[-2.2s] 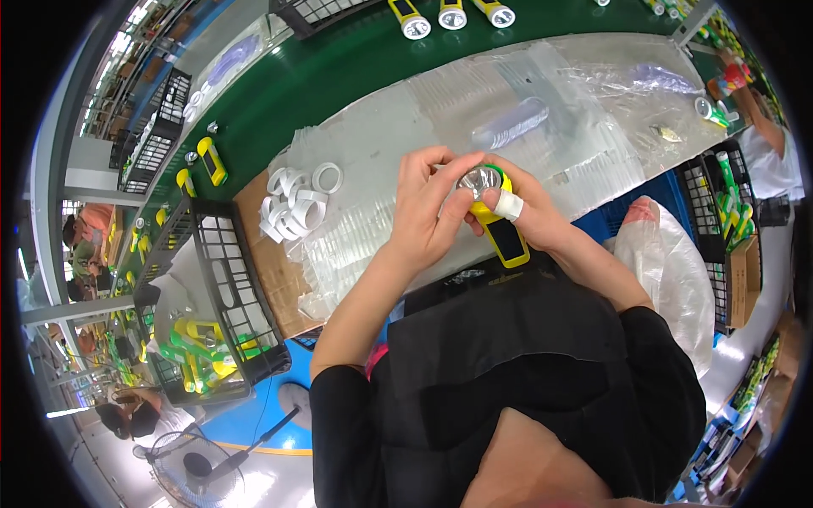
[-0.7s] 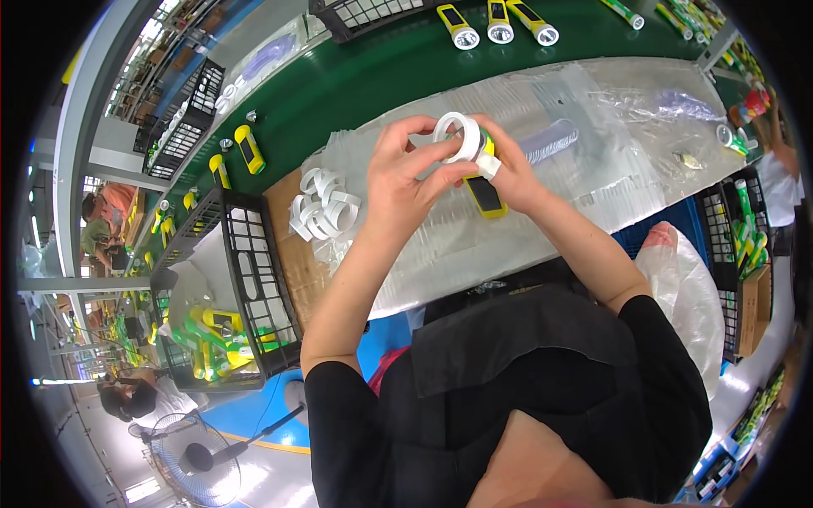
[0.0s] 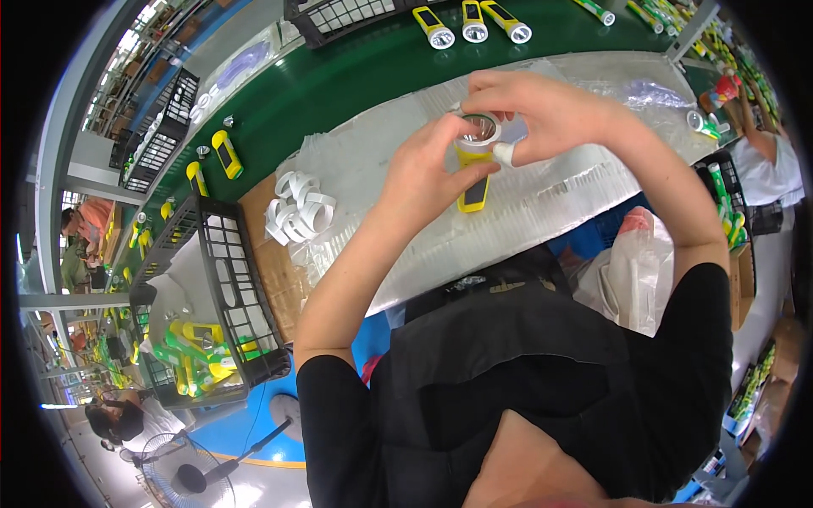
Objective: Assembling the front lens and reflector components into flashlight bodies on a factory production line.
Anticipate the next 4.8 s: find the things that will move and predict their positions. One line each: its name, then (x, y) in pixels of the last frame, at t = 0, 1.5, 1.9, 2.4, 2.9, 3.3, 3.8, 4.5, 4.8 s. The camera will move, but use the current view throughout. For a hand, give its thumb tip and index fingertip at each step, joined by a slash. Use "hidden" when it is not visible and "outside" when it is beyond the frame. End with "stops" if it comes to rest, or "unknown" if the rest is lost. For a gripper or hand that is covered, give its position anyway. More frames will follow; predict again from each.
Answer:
yellow and green flashlight: (474, 175) (479, 176) (475, 176) (460, 169) (393, 107) (428, 41) (433, 28) stops
yellow and green flashlight: (226, 154) (226, 154) (226, 154) (226, 154) (226, 154) (238, 133) (440, 138) (511, 247) (530, 221)
white plastic ring: (478, 130) (486, 124) (478, 118) (444, 134) (389, 112) (429, 56) (431, 40) stops
silver reflector cup: (229, 121) (229, 121) (229, 121) (229, 121) (229, 121) (229, 121) (459, 69) (505, 140) (526, 179)
left hand: (492, 169)/(478, 134) (495, 152)/(481, 125) (494, 154)/(477, 127) (468, 153)/(441, 140) (406, 121)/(373, 66) (264, 137)/(247, 128) (434, 159)/(407, 118) (482, 202)/(502, 184) (495, 170)/(484, 133)
right hand: (510, 141)/(475, 113) (477, 141)/(503, 106) (475, 134)/(497, 107) (440, 202)/(450, 166) (411, 105)/(378, 79) (440, 38)/(414, 33) (423, 115)/(421, 103) (482, 216)/(469, 197) (523, 183)/(502, 168)

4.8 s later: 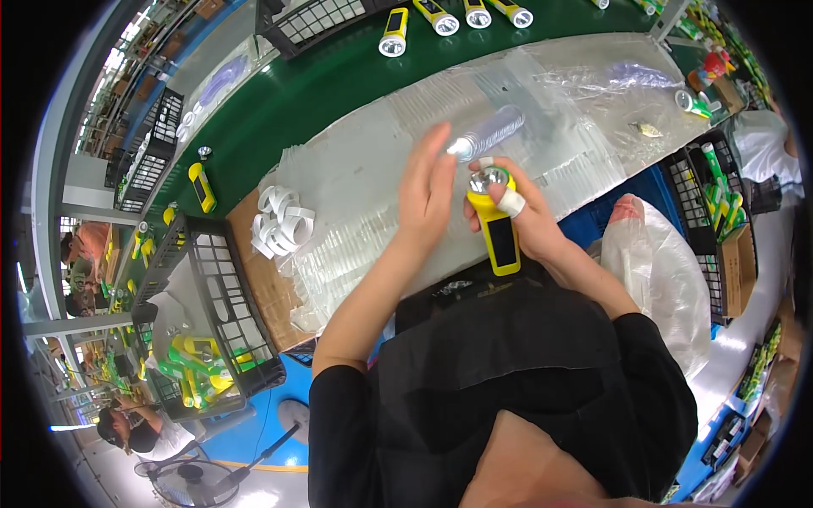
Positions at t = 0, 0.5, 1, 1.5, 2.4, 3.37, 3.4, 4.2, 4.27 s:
yellow and green flashlight: (497, 225) (497, 222) (443, 253) (398, 193) (405, 162) (421, 176) (422, 178) (431, 175) (430, 175)
white plastic ring: hidden hidden hidden hidden (278, 159) (408, 138) (413, 137) (441, 122) (439, 121)
pile of white rings: (282, 221) (282, 221) (282, 221) (285, 224) (326, 182) stops
silver reflector cup: (488, 182) (484, 182) (438, 165) (389, 151) (403, 128) (410, 139) (413, 139) (437, 126) (436, 125)
left hand: (464, 171)/(451, 134) (454, 174)/(449, 137) (413, 217)/(430, 191) (284, 214)/(265, 193) (296, 161)/(280, 143) (429, 175)/(415, 136) (431, 175)/(417, 135) (458, 153)/(443, 127) (457, 151)/(443, 123)
right hand: (492, 184)/(472, 169) (486, 188)/(466, 173) (418, 215)/(404, 201) (394, 149)/(381, 141) (406, 136)/(394, 118) (430, 149)/(417, 104) (436, 149)/(421, 104) (463, 131)/(447, 109) (456, 133)/(451, 105)

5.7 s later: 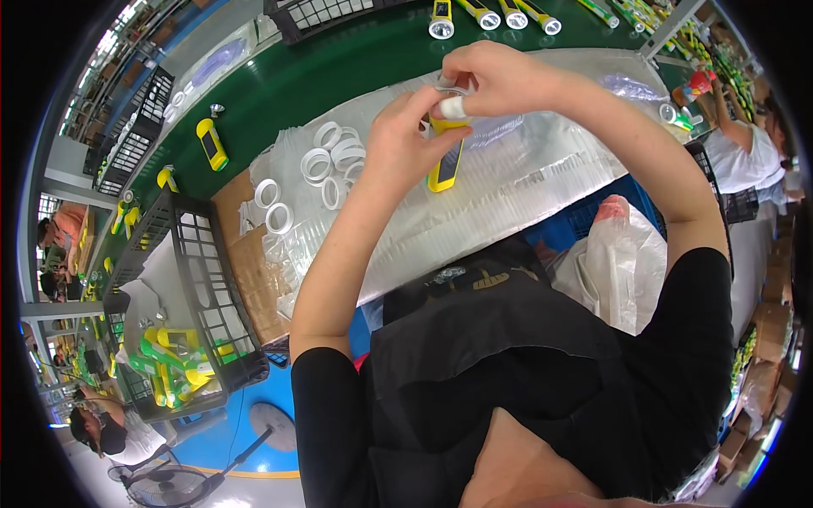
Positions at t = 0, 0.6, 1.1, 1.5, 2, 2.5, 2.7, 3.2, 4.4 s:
yellow and green flashlight: (446, 154) (439, 147) (414, 133) (417, 40) (427, 21) stops
yellow and green flashlight: (212, 145) (212, 145) (212, 145) (216, 128) (392, 89) (506, 223) (513, 220) (530, 191) (409, 146)
white plastic ring: (448, 99) (428, 110) (399, 121) (408, 54) (417, 32) stops
silver reflector cup: hidden (427, 111) (407, 135) (408, 53) (417, 33) stops
silver reflector cup: (217, 110) (217, 110) (217, 110) (217, 110) (434, 40) (478, 166) (490, 162) (519, 152) (413, 113)
left hand: (463, 130)/(450, 103) (443, 129)/(427, 106) (440, 150)/(416, 85) (241, 134)/(217, 122) (402, 139)/(377, 99) (473, 163)/(480, 157) (489, 178)/(497, 165) (466, 147)/(454, 116) (301, 215)/(270, 201)
right hand: (442, 111)/(459, 83) (418, 176)/(427, 137) (423, 149)/(388, 124) (436, 33)/(405, 27) (390, 73)/(387, 80) (483, 242)/(454, 206) (469, 211)/(454, 179) (510, 164)/(490, 153) (430, 123)/(409, 104)

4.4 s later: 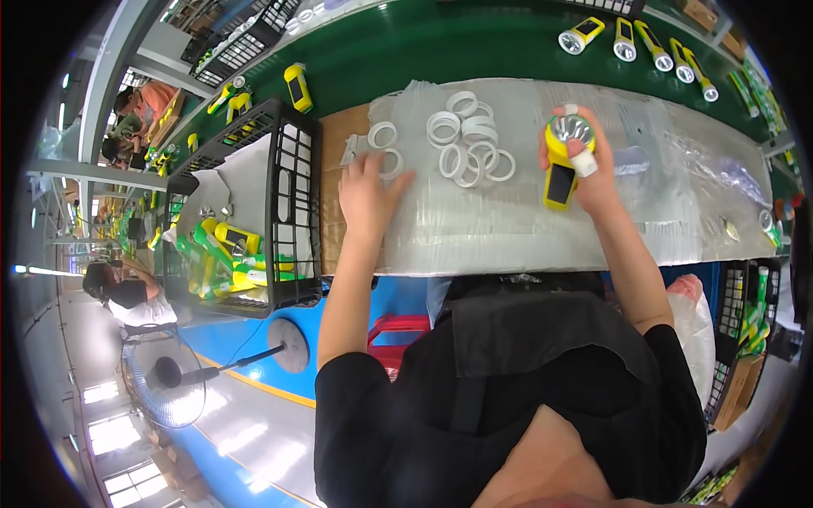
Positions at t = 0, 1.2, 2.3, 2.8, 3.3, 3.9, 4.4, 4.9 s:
yellow and green flashlight: (563, 165) (581, 179) (575, 183) (573, 185) (557, 159) (567, 16) (579, 39) (579, 39)
yellow and green flashlight: hidden hidden (771, 192) (771, 192) (771, 192) (771, 192) (774, 208) (735, 141)
white plastic ring: (387, 164) (595, 137) (600, 138) (600, 143) (569, 132) (566, 4) (586, 55) (586, 55)
silver reflector cup: (570, 131) (600, 139) (599, 139) (600, 145) (554, 130) (564, 4) (586, 56) (586, 56)
left hand: (407, 169)/(381, 145) (589, 177)/(590, 142) (602, 171)/(603, 142) (599, 168)/(600, 139) (574, 144)/(563, 122) (552, 13)/outside (522, 56)/(529, 41) (658, 159)/(665, 102)
right hand: (572, 140)/(554, 110) (609, 162)/(598, 118) (603, 150)/(615, 130) (592, 158)/(608, 132) (528, 189)/(543, 162) (746, 155)/(757, 148) (760, 183)/(763, 169) (750, 147)/(765, 124)

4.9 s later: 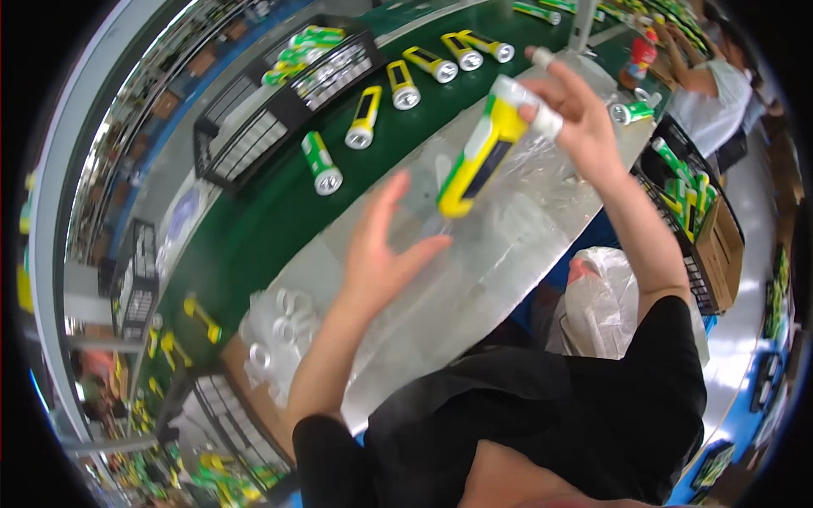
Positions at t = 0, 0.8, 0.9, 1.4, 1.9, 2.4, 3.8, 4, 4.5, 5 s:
yellow and green flashlight: (485, 147) (338, 341) (343, 346) (367, 335) (376, 328) (385, 341) (376, 348) (371, 341) (358, 328) (360, 315)
left hand: (435, 239)/(402, 179) (363, 351)/(342, 327) (367, 353)/(349, 331) (388, 340)/(366, 317) (388, 335)/(371, 313) (390, 338)/(374, 313) (395, 345)/(376, 314) (391, 340)/(370, 307) (375, 333)/(351, 296) (373, 322)/(356, 301)
right hand: (523, 111)/(531, 52) (390, 344)/(381, 303) (386, 348)/(374, 312) (393, 330)/(380, 301) (393, 329)/(377, 307) (397, 322)/(378, 299) (399, 311)/(383, 295) (400, 311)/(385, 294) (402, 314)/(390, 291) (394, 324)/(392, 292)

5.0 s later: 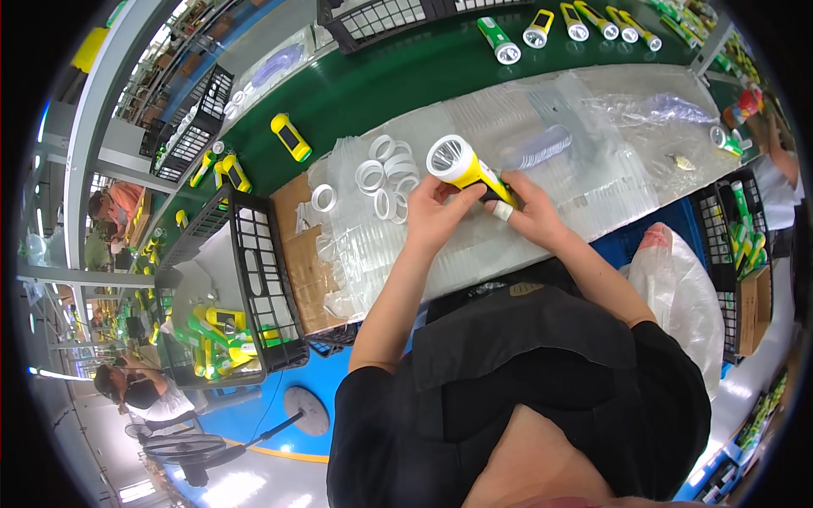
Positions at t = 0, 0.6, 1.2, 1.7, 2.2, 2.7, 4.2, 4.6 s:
yellow and green flashlight: (474, 174) (505, 168) (526, 174) (520, 193) (526, 181) (527, 188) (535, 197) (540, 193)
left hand: (479, 189)/(466, 167) (520, 184)/(493, 153) (518, 179)/(502, 149) (518, 174)/(492, 125) (530, 205)/(508, 136) (527, 203)/(507, 140) (533, 227)/(527, 159) (540, 217)/(528, 153)
right hand: (489, 208)/(496, 178) (513, 198)/(501, 172) (559, 168)/(509, 185) (545, 188)/(498, 205) (514, 208)/(510, 174) (513, 216)/(504, 188) (506, 216)/(505, 196) (524, 220)/(508, 189)

